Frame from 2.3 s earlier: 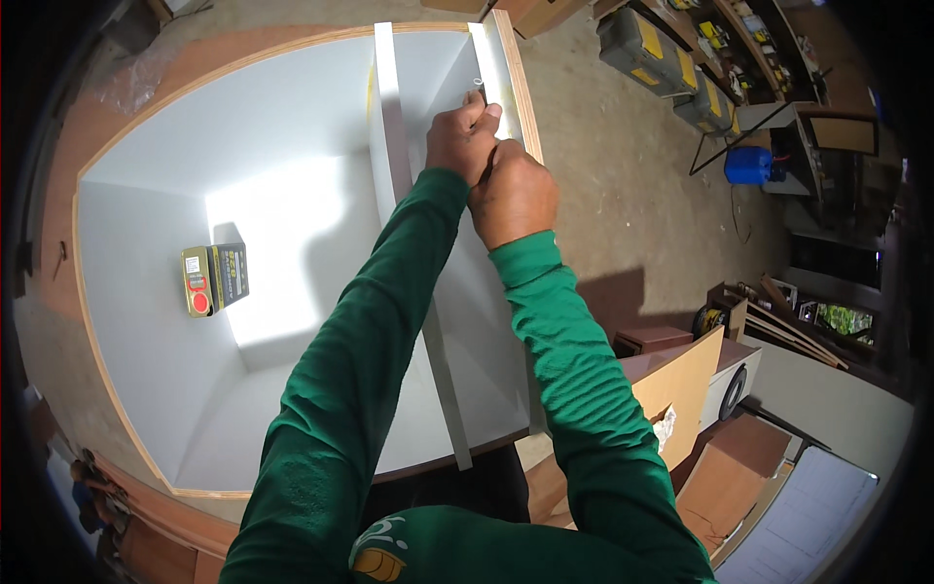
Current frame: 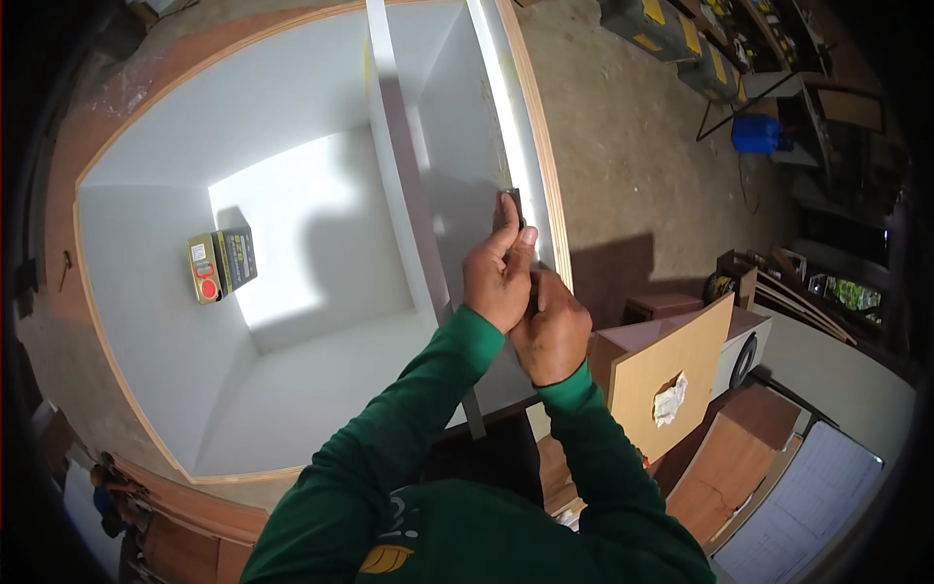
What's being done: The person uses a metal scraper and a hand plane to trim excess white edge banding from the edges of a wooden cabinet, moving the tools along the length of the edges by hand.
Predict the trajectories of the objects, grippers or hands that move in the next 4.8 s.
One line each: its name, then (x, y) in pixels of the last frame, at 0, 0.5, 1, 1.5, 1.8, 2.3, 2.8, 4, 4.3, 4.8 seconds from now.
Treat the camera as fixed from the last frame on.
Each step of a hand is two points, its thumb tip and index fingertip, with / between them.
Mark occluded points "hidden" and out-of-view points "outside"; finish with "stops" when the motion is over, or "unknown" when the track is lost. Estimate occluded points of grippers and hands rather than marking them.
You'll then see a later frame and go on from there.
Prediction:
metal scraper with red handle: (518, 213) (509, 153) (531, 274) (527, 252) (521, 209) (522, 235) (533, 319) (533, 315) (533, 310) (527, 278)
left hand: (531, 232)/(509, 200) (522, 173)/(496, 147) (543, 297)/(522, 259) (538, 273)/(518, 239) (536, 228)/(512, 198) (536, 256)/(509, 221) (544, 342)/(526, 304) (544, 335)/(524, 298) (544, 330)/(523, 293) (539, 301)/(513, 265)
right hand: (518, 296)/(530, 280) (510, 238)/(523, 229) (538, 351)/(543, 335) (532, 334)/(541, 321) (525, 296)/(538, 287) (525, 315)/(535, 296) (534, 387)/(542, 364) (534, 385)/(543, 362) (531, 382)/(541, 361) (528, 359)/(538, 334)

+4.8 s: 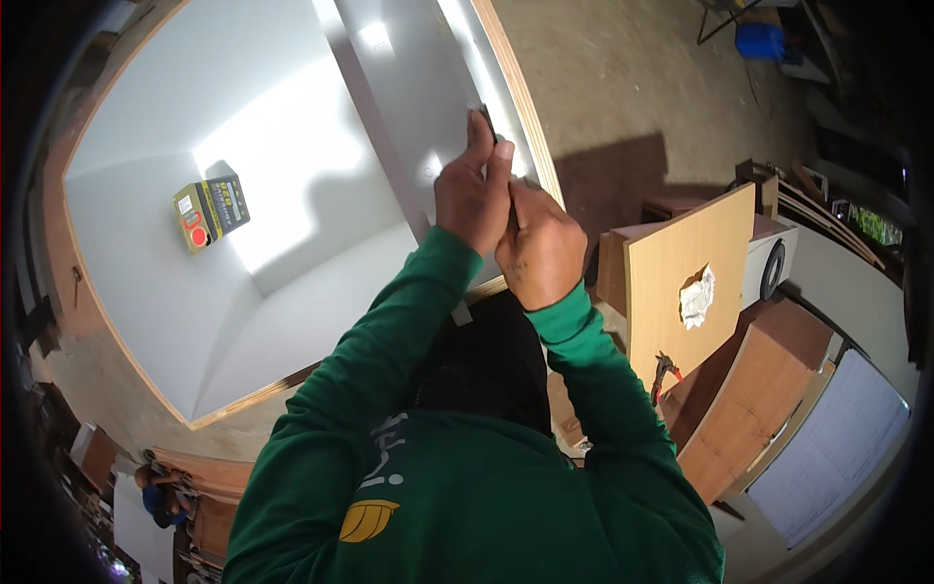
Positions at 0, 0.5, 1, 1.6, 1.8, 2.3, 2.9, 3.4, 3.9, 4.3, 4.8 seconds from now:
metal scraper with red handle: (489, 126) (502, 161) (493, 133) (486, 110) (476, 84) (485, 103) (471, 69) (484, 103) (464, 52) (444, 20) (447, 23)
left hand: (507, 149)/(477, 122) (521, 182)/(491, 150) (511, 154)/(482, 125) (506, 129)/(478, 104) (497, 101)/(468, 80) (502, 123)/(472, 95) (490, 84)/(460, 65) (501, 121)/(478, 96) (482, 69)/(457, 48) (464, 30)/(445, 21) (467, 37)/(439, 26)
right hand: (505, 216)/(511, 183) (522, 247)/(527, 213) (515, 220)/(515, 183) (507, 196)/(508, 160) (494, 167)/(495, 140) (500, 187)/(501, 149) (490, 151)/(489, 119) (503, 189)/(506, 148) (482, 133)/(482, 102) (460, 88)/(465, 68) (466, 92)/(464, 79)

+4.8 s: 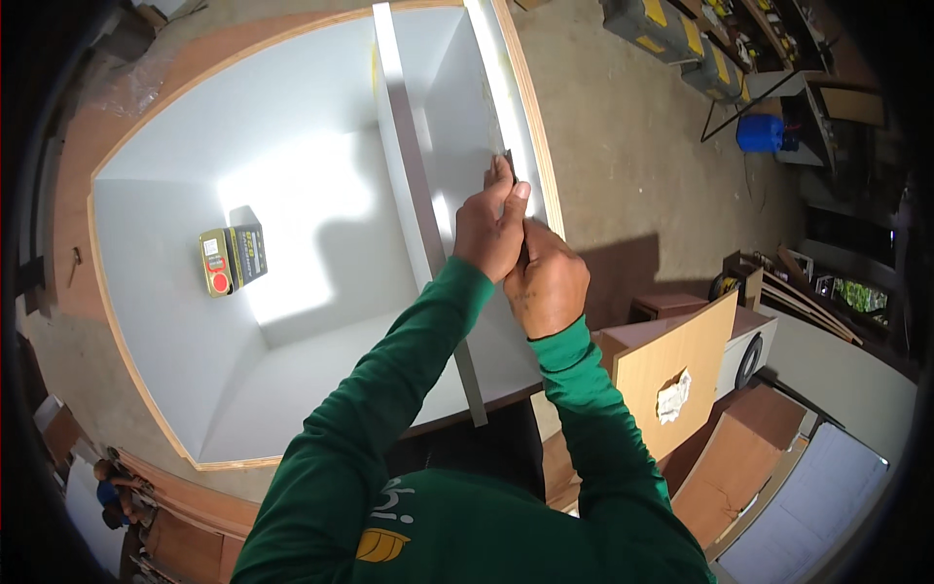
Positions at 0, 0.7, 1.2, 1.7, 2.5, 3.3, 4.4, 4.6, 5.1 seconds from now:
metal scraper with red handle: (511, 168) (491, 102) (507, 147) (491, 98) (503, 133) (494, 105) (489, 88) (497, 112) (487, 71)
left hand: (525, 186)/(498, 159) (507, 113)/(490, 101) (519, 164)/(497, 141) (508, 113)/(489, 101) (515, 152)/(496, 130) (507, 120)/(489, 101) (502, 105)/(485, 88) (507, 130)/(491, 116) (502, 88)/(487, 78)
right hand: (519, 245)/(520, 233) (499, 175)/(502, 163) (506, 223)/(512, 203) (495, 174)/(501, 159) (506, 213)/(512, 190) (494, 177)/(499, 164) (490, 155)/(494, 148) (494, 183)/(502, 169) (493, 143)/(498, 138)

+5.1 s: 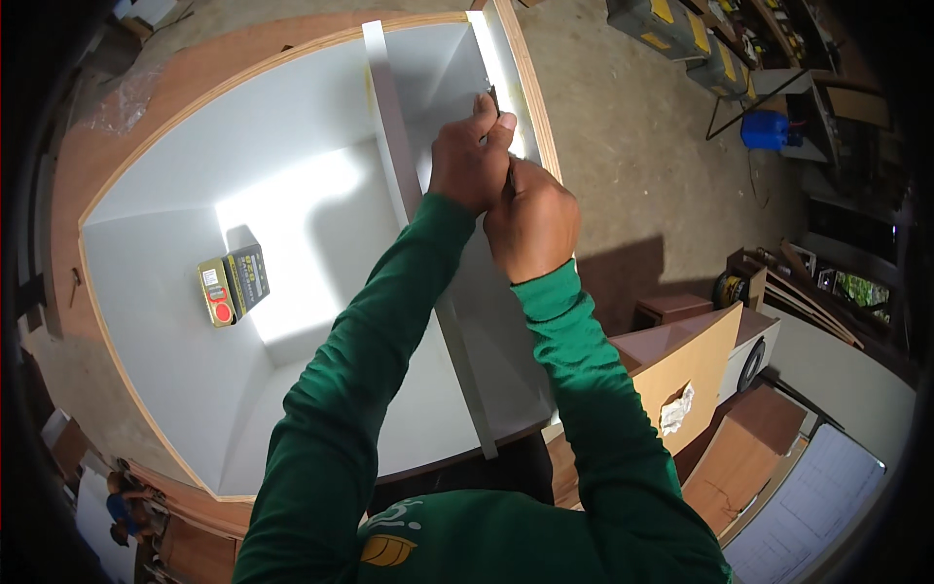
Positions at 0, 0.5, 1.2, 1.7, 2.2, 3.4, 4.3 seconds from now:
metal scraper with red handle: (495, 101) (484, 78) (499, 114) (486, 74) (477, 55) (476, 51) (485, 73)
left hand: (512, 120)/(493, 103) (500, 94)/(489, 88) (514, 131)/(492, 115) (502, 84)/(493, 80) (491, 68)/(483, 79) (491, 65)/(478, 81) (497, 84)/(491, 91)
right hand: (503, 186)/(509, 180) (490, 151)/(497, 153) (505, 205)/(509, 187) (494, 148)/(496, 151) (482, 134)/(490, 130) (480, 125)/(485, 126) (485, 149)/(489, 144)

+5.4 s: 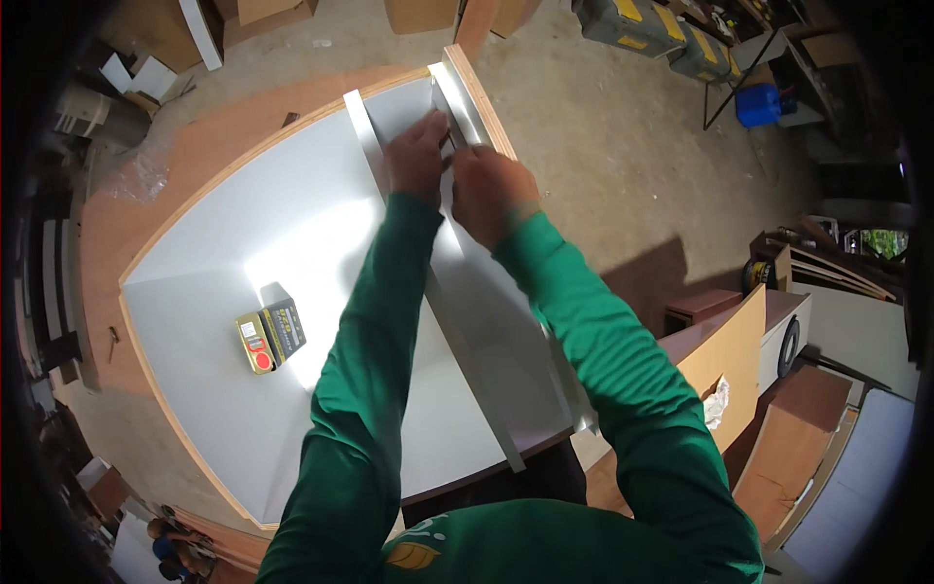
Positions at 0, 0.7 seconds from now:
metal scraper with red handle: (447, 123) (626, 319)
left hand: (438, 109)/(443, 113) (408, 73)/(406, 81)
right hand: (465, 182)/(463, 172) (632, 352)/(633, 337)

